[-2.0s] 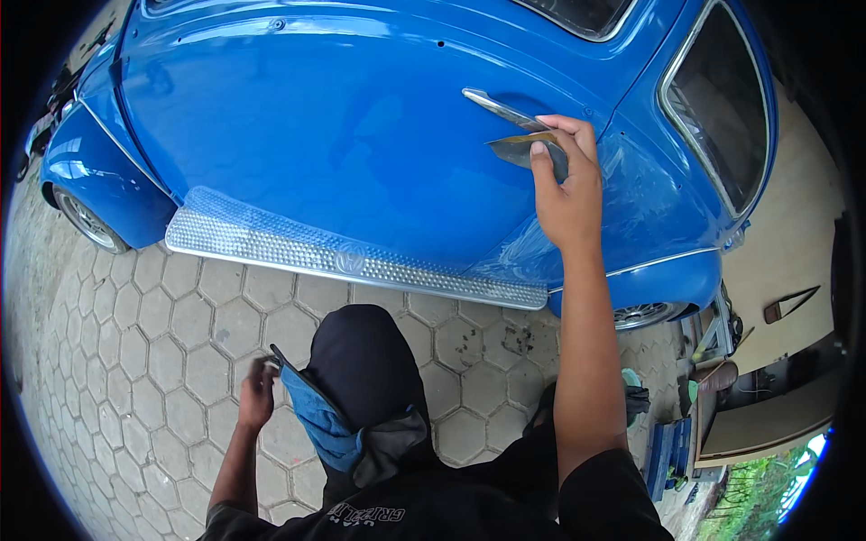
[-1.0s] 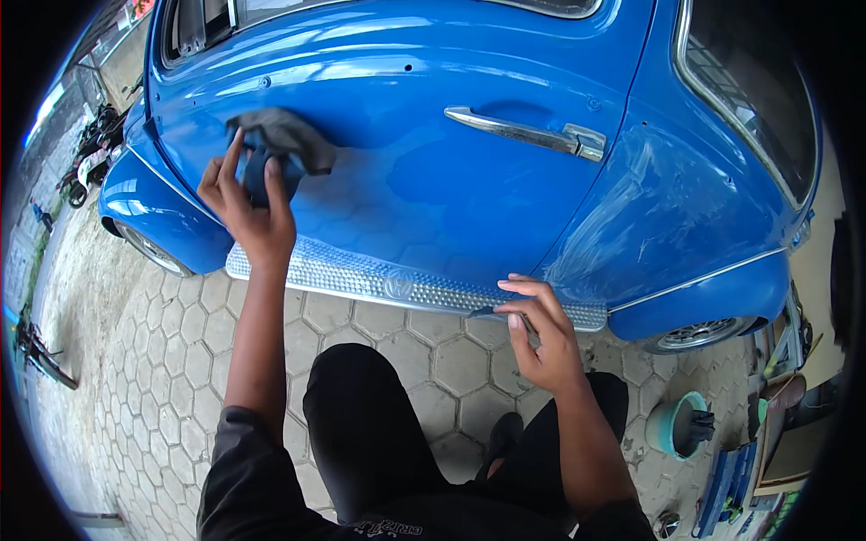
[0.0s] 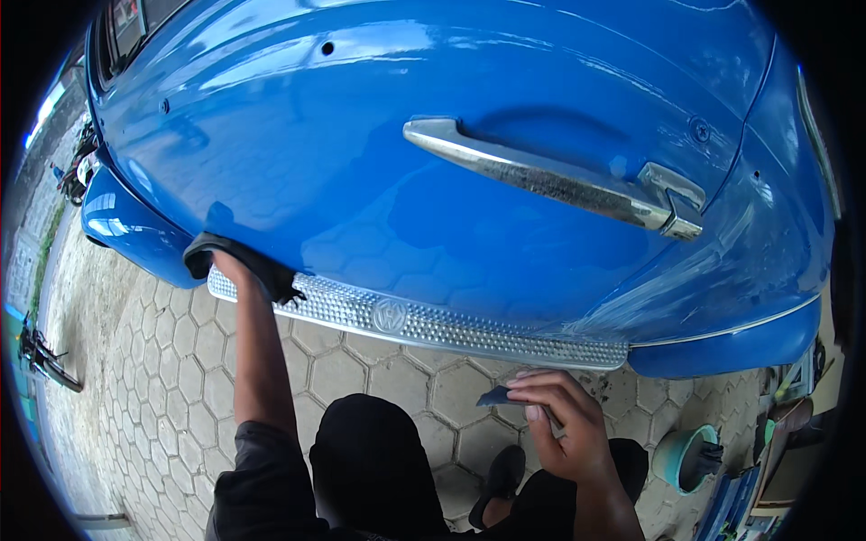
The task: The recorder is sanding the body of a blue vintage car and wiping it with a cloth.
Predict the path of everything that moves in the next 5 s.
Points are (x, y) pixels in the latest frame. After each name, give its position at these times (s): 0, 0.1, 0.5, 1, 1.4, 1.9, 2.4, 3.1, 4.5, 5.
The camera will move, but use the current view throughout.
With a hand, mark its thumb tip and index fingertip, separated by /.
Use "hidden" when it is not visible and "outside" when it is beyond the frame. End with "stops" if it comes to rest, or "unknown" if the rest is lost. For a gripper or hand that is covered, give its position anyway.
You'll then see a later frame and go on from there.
blue and gray microfiber cloth: (246, 262) (206, 232) (420, 277) (474, 312) (441, 291) (439, 248) (516, 163) (520, 287) (377, 536) (377, 536)
gray sandpaper pad with yellow edge: (501, 396) (497, 394) (507, 381) (497, 395) (531, 370) (723, 349) (726, 346) (721, 350) (728, 360) (730, 366)
left hand: (214, 234)/(224, 227) (188, 212)/(191, 202) (416, 241)/(368, 201) (531, 316)/(583, 319) (399, 275)/(445, 248) unknown
right hand: (530, 407)/(516, 394) (529, 404)/(514, 390) (521, 387)/(515, 375) (511, 397)/(506, 391) (540, 368)/(536, 356) (729, 364)/(727, 348) (730, 363)/(732, 342) (727, 360)/(724, 340) (734, 368)/(733, 355) (736, 373)/(733, 360)

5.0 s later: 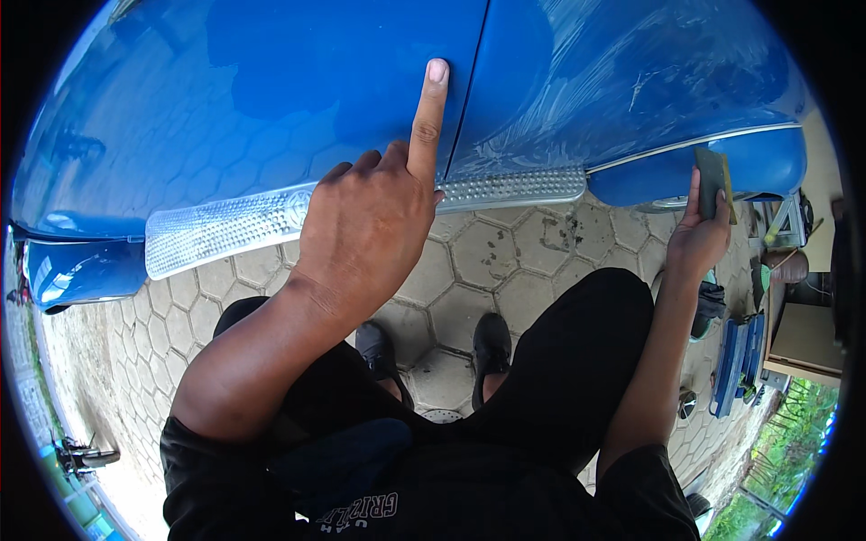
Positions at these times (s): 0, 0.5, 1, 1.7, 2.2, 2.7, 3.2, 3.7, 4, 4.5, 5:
gray sandpaper pad with yellow edge: (713, 184) (713, 185) (711, 183) (705, 176) (705, 177) (705, 178) (702, 176) (698, 174) (782, 120) (706, 103) (694, 121)
left hand: (423, 195)/(425, 74) (429, 217)/(429, 98) (440, 206)/(428, 81) (437, 205)/(428, 84) (437, 203)/(425, 80) (434, 204)/(424, 82) (435, 207)/(426, 86) (426, 238)/(444, 157) (424, 283)/(452, 218) (397, 267)/(414, 208) (390, 255)/(409, 199)
right hand: (723, 192)/(716, 178) (721, 191)/(714, 177) (720, 190)/(711, 175) (715, 185)/(707, 171) (716, 187)/(706, 172) (714, 185)/(707, 172) (710, 182)/(704, 170) (704, 182)/(704, 167) (769, 124)/(796, 123) (681, 94)/(724, 107) (674, 117)/(715, 117)

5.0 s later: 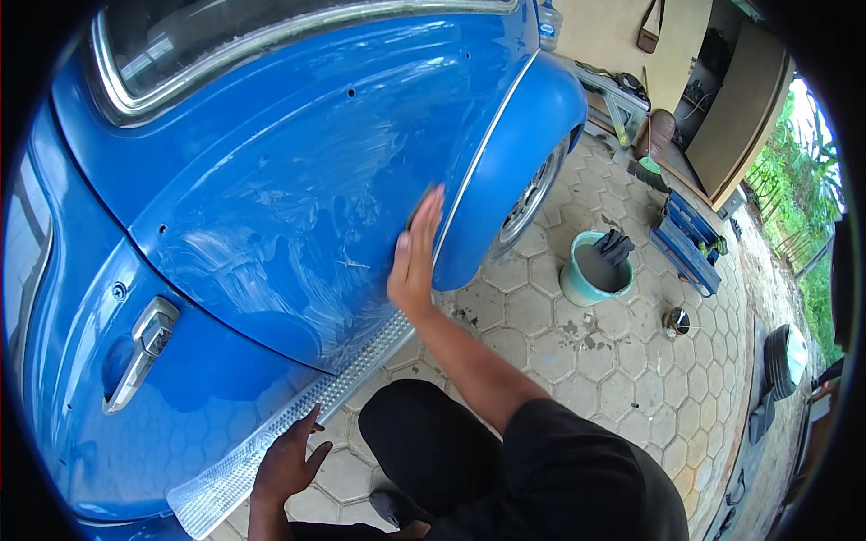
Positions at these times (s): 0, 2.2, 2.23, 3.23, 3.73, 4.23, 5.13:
gray sandpaper pad with yellow edge: (424, 207) (398, 295) (398, 294) (409, 234) (445, 140) (435, 108) (380, 239)
left hand: (329, 448)/(314, 408) (115, 355)/(111, 328) (114, 355)/(111, 328) (112, 360)/(110, 330) (114, 359)/(108, 331) (115, 365)/(108, 337) (128, 359)/(119, 338)
right hand: (407, 225)/(437, 182) (357, 305)/(408, 261) (358, 313)/(408, 269) (360, 265)/(423, 221) (388, 170)/(454, 133) (365, 156)/(438, 115) (335, 281)/(394, 212)

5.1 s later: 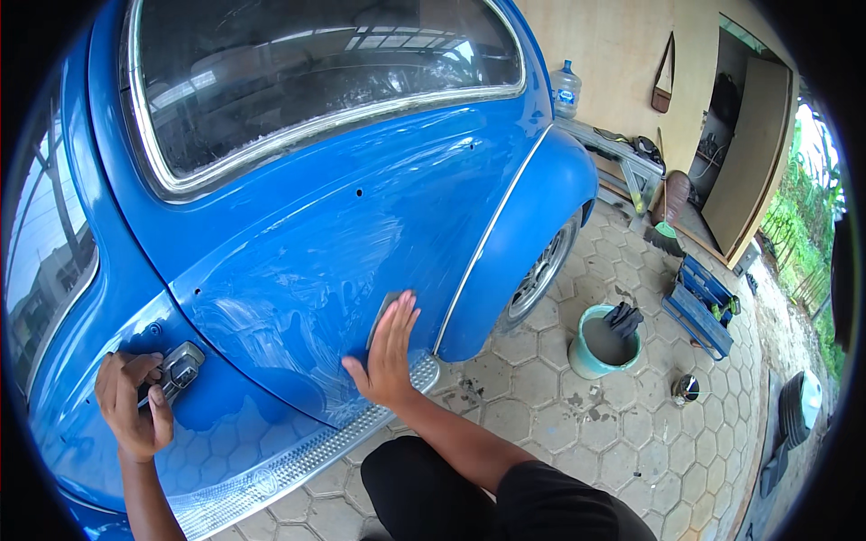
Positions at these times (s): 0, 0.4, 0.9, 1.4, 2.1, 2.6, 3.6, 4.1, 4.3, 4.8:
gray sandpaper pad with yellow edge: (386, 315) (479, 172) (471, 213) (393, 361) (436, 282) (423, 331) (440, 177) (443, 182) (406, 208) (449, 239)
left hand: (154, 381)/(147, 361) (154, 379)/(146, 359) (150, 378)/(145, 357) (143, 379)/(140, 358) (120, 379)/(122, 351) (130, 386)/(130, 361) (158, 391)/(148, 378) (159, 391)/(150, 378) (158, 392)/(149, 377) (152, 399)/(140, 378)
right hand: (343, 348)/(401, 291) (446, 187)/(496, 168) (425, 230)/(484, 201) (358, 395)/(398, 345) (397, 307)/(452, 270) (389, 340)/(437, 319) (372, 205)/(451, 176) (371, 190)/(458, 171) (351, 248)/(429, 198) (405, 249)/(464, 226)

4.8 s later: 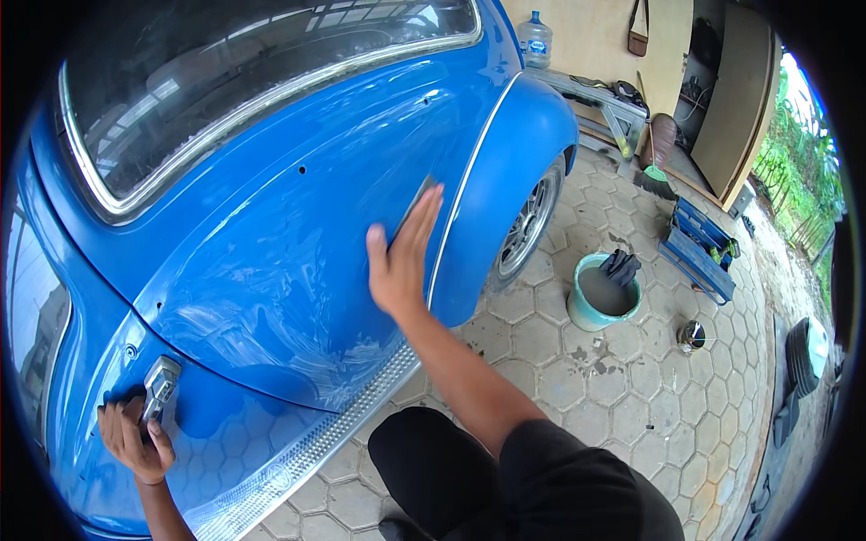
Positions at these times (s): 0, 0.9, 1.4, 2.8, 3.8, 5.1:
gray sandpaper pad with yellow edge: (418, 203) (464, 106) (422, 175) (400, 268) (398, 324) hidden
right hand: (371, 220)/(433, 187) (425, 108)/(478, 100) (371, 203)/(438, 161) (356, 314)/(409, 256) (361, 341)/(408, 314) (402, 310)/(410, 322)

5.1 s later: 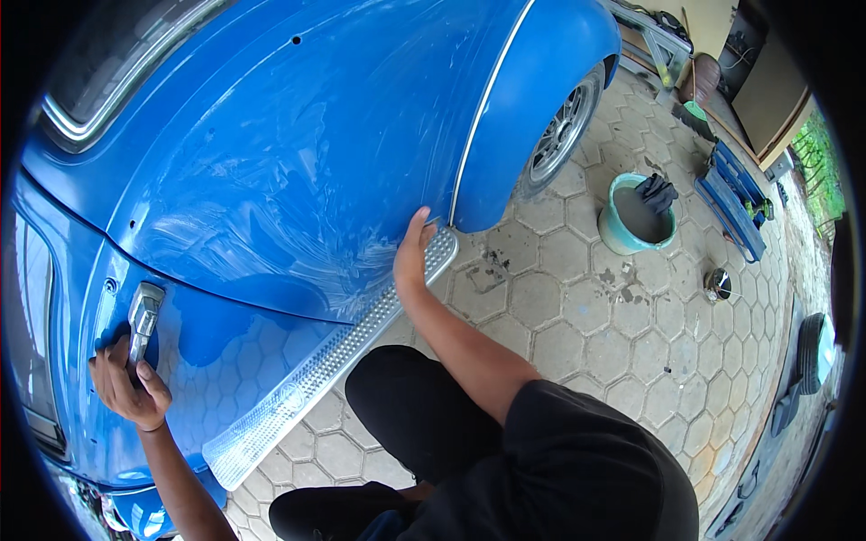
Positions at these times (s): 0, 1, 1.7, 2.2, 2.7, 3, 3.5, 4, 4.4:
gray sandpaper pad with yellow edge: hidden hidden hidden (421, 240) hidden hidden hidden hidden (378, 285)
right hand: (423, 211)/(432, 225) (407, 229)/(413, 249) (414, 223)/(429, 234) (414, 219)/(428, 230) (421, 212)/(429, 227) (413, 223)/(423, 232) (426, 213)/(425, 230) (401, 240)/(409, 250) (399, 243)/(411, 253)

